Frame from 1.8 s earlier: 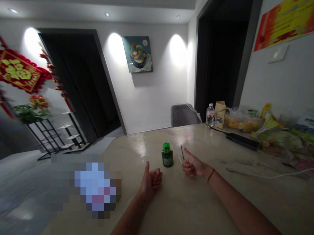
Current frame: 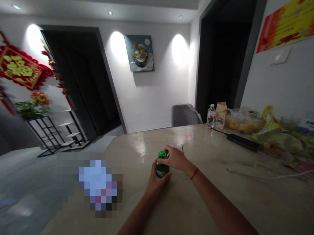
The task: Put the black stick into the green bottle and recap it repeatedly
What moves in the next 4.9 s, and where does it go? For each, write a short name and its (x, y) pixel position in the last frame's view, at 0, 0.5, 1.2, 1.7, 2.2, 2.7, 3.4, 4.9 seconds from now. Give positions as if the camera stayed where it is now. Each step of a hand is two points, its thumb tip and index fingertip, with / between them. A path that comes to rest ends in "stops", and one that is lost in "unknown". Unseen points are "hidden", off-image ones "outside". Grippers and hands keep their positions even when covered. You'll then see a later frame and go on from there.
dark green glass bottle: (162, 168) (160, 171) (162, 171) (165, 162) (171, 159) stops
shiny green bottle cap: (162, 155) (161, 158) (166, 158) (169, 154) (177, 152) (176, 154) (178, 153) (177, 150)
left hand: (169, 172)/(160, 159) (169, 171)/(161, 164) (168, 172)/(159, 162) (171, 168)/(166, 156) (178, 166)/(174, 155) (175, 168)/(173, 156) (178, 169)/(174, 156) (178, 166)/(173, 155)
right hand: (158, 161)/(164, 155) (155, 160)/(162, 156) (160, 161)/(164, 157) (167, 149)/(170, 150) (178, 151)/(177, 149) (176, 151)/(176, 146) (177, 154)/(177, 145) (177, 148)/(175, 143)

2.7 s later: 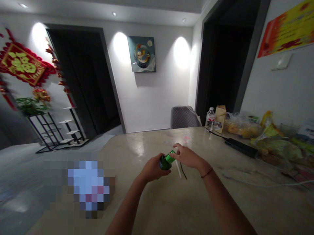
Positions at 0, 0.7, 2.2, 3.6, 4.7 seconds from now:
right hand: (171, 154)/(172, 149) (171, 157)/(173, 148) (172, 151)/(170, 146) stops

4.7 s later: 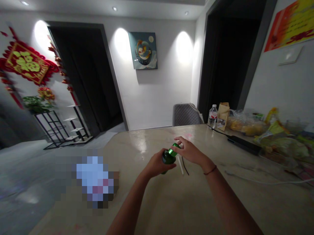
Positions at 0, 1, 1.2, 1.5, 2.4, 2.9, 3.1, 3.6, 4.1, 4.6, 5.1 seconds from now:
dark green glass bottle: (168, 158) (167, 158) (166, 157) (164, 155) (164, 155) (164, 155) (164, 155) (162, 149) (164, 150) (166, 155) (166, 156)
shiny green bottle cap: (174, 150) (172, 149) (173, 148) (178, 143) (189, 152) (194, 153) stops
left hand: (175, 166)/(170, 154) (173, 166)/(169, 154) (172, 165)/(168, 154) (170, 161)/(166, 151) (171, 161)/(167, 151) (171, 161)/(166, 151) (171, 161)/(166, 151) (171, 151)/(164, 145) (168, 150)/(163, 145) (167, 160)/(163, 149) (169, 165)/(163, 152)
right hand: (173, 148)/(173, 140) (173, 152)/(172, 145) (174, 151)/(171, 144) (177, 145)/(182, 143) (188, 153)/(188, 152) (193, 156)/(195, 148) (193, 156)/(197, 149) (165, 163)/(163, 151) (163, 160)/(166, 149) (165, 166)/(168, 155) (182, 166)/(182, 162)

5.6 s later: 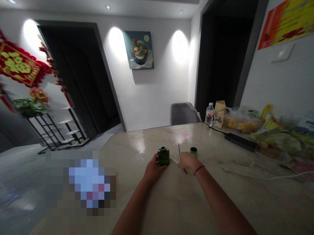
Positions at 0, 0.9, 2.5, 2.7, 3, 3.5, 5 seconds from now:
thin black stick: (180, 154) hidden (178, 156) (176, 157) (180, 160) (180, 140) (170, 141)
short white stick: (175, 161) (164, 146) hidden hidden hidden hidden hidden
right hand: (181, 165)/(181, 160) (167, 144)/(165, 143) (180, 158)/(180, 156) (179, 161)/(179, 159) (179, 159)/(177, 159) (179, 139)/(179, 140) (167, 143)/(166, 148)

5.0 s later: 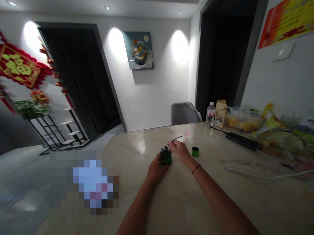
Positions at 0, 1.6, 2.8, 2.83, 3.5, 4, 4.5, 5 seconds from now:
dark green glass bottle: (166, 157) (165, 149) (166, 146) stops
thin black stick: (173, 140) (170, 133) (171, 131) (171, 131) (170, 132) (169, 134) (168, 134) (164, 135)
left hand: (168, 166)/(163, 152) (159, 165)/(161, 160) stops
right hand: (169, 142)/(168, 147) (165, 157)/(167, 149) (165, 153)/(169, 145) stops

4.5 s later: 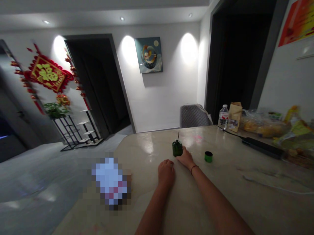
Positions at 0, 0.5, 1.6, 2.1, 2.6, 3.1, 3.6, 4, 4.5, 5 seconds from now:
thin black stick: (179, 136) (175, 137) (171, 136) (169, 134) (169, 134) (170, 134) (171, 134) (171, 132) stops

